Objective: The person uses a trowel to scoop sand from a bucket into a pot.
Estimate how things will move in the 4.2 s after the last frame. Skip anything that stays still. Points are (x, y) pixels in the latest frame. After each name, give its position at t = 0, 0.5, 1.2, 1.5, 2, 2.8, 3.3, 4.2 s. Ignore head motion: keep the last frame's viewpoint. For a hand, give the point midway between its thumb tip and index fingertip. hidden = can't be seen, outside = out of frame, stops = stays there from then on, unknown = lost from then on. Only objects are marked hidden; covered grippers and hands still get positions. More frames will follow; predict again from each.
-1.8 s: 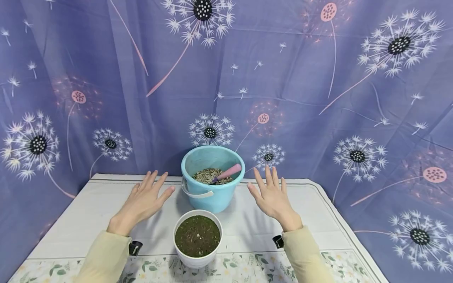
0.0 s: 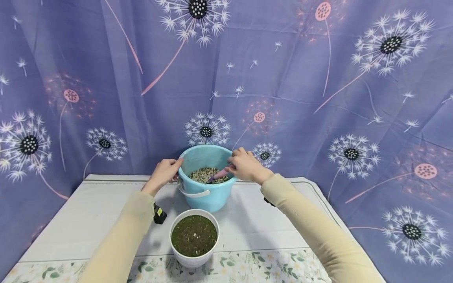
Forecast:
right hand: (229, 169) (223, 177) (227, 169) (229, 165) (227, 167) (226, 167) (222, 168) (226, 174)

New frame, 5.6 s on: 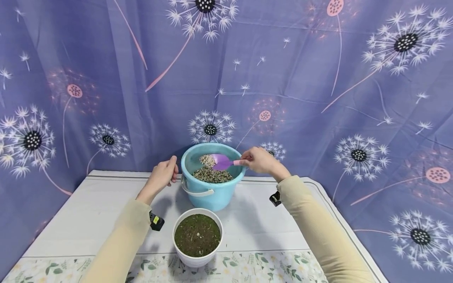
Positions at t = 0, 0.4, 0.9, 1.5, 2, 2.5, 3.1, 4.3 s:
purple trowel with pink handle: (225, 163) (229, 161) (233, 164) (229, 186) (221, 207) (215, 218) (211, 223) (211, 219)
left hand: (179, 165) (172, 181) (181, 210) (191, 229) stops
right hand: (240, 163) (244, 163) (249, 167) (250, 187) (242, 208) (233, 217) (231, 222) (232, 216)

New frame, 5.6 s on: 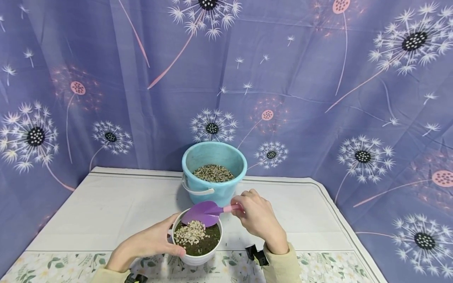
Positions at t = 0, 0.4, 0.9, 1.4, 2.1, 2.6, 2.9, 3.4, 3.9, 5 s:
purple trowel with pink handle: (211, 212) (211, 210) (212, 212) (213, 208) (225, 181) (229, 165) (227, 164) (224, 165) (222, 160) (218, 167)
left hand: (191, 230) (189, 228) (189, 228) (190, 230) (182, 200) (183, 170) (186, 163) (190, 160) stops
right hand: (234, 211) (235, 209) (235, 211) (233, 211) (247, 186) (247, 169) (245, 167) (239, 166) (234, 157) (228, 163)

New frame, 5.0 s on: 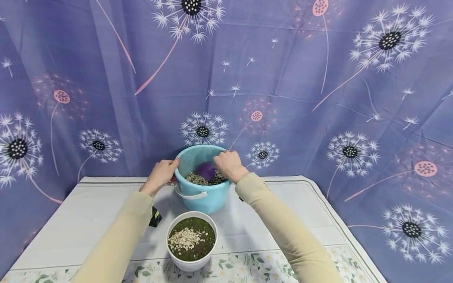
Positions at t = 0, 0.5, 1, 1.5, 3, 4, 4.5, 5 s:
purple trowel with pink handle: (210, 170) (209, 178) (211, 177) (211, 172) (218, 164) (221, 171) (222, 185) (222, 197)
left hand: (181, 167) (181, 167) (180, 167) (180, 167) (180, 166) (165, 195) (168, 208) (174, 212)
right hand: (220, 165) (217, 177) (221, 176) (226, 171) (233, 167) (238, 174) (240, 187) (241, 200)

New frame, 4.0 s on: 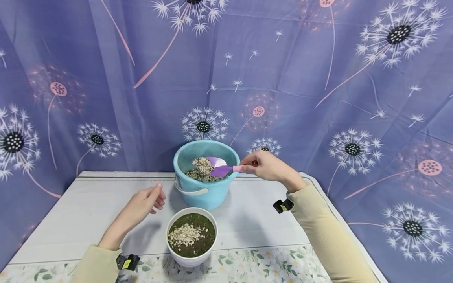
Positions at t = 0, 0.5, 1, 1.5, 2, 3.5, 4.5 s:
purple trowel with pink handle: (222, 168) (223, 182) (223, 195) (219, 208) (215, 218) (213, 222) (205, 231)
left hand: (165, 192) (168, 205) (174, 209) (179, 218) (183, 225) (184, 233) (184, 234)
right hand: (239, 172) (242, 184) (242, 198) (237, 211) (233, 219) (231, 223) (224, 226)

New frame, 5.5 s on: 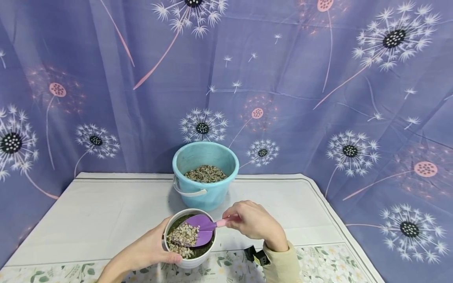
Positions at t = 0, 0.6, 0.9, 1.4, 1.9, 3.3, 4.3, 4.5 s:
purple trowel with pink handle: (206, 228) (205, 224) (205, 221) (203, 217) (202, 215) (204, 212) (214, 186) (215, 181)
left hand: (184, 234) (184, 234) (184, 234) (183, 233) (183, 232) (183, 233) (175, 200) (175, 192)
right hand: (227, 223) (225, 221) (226, 219) (224, 215) (224, 214) (226, 211) (238, 188) (237, 185)

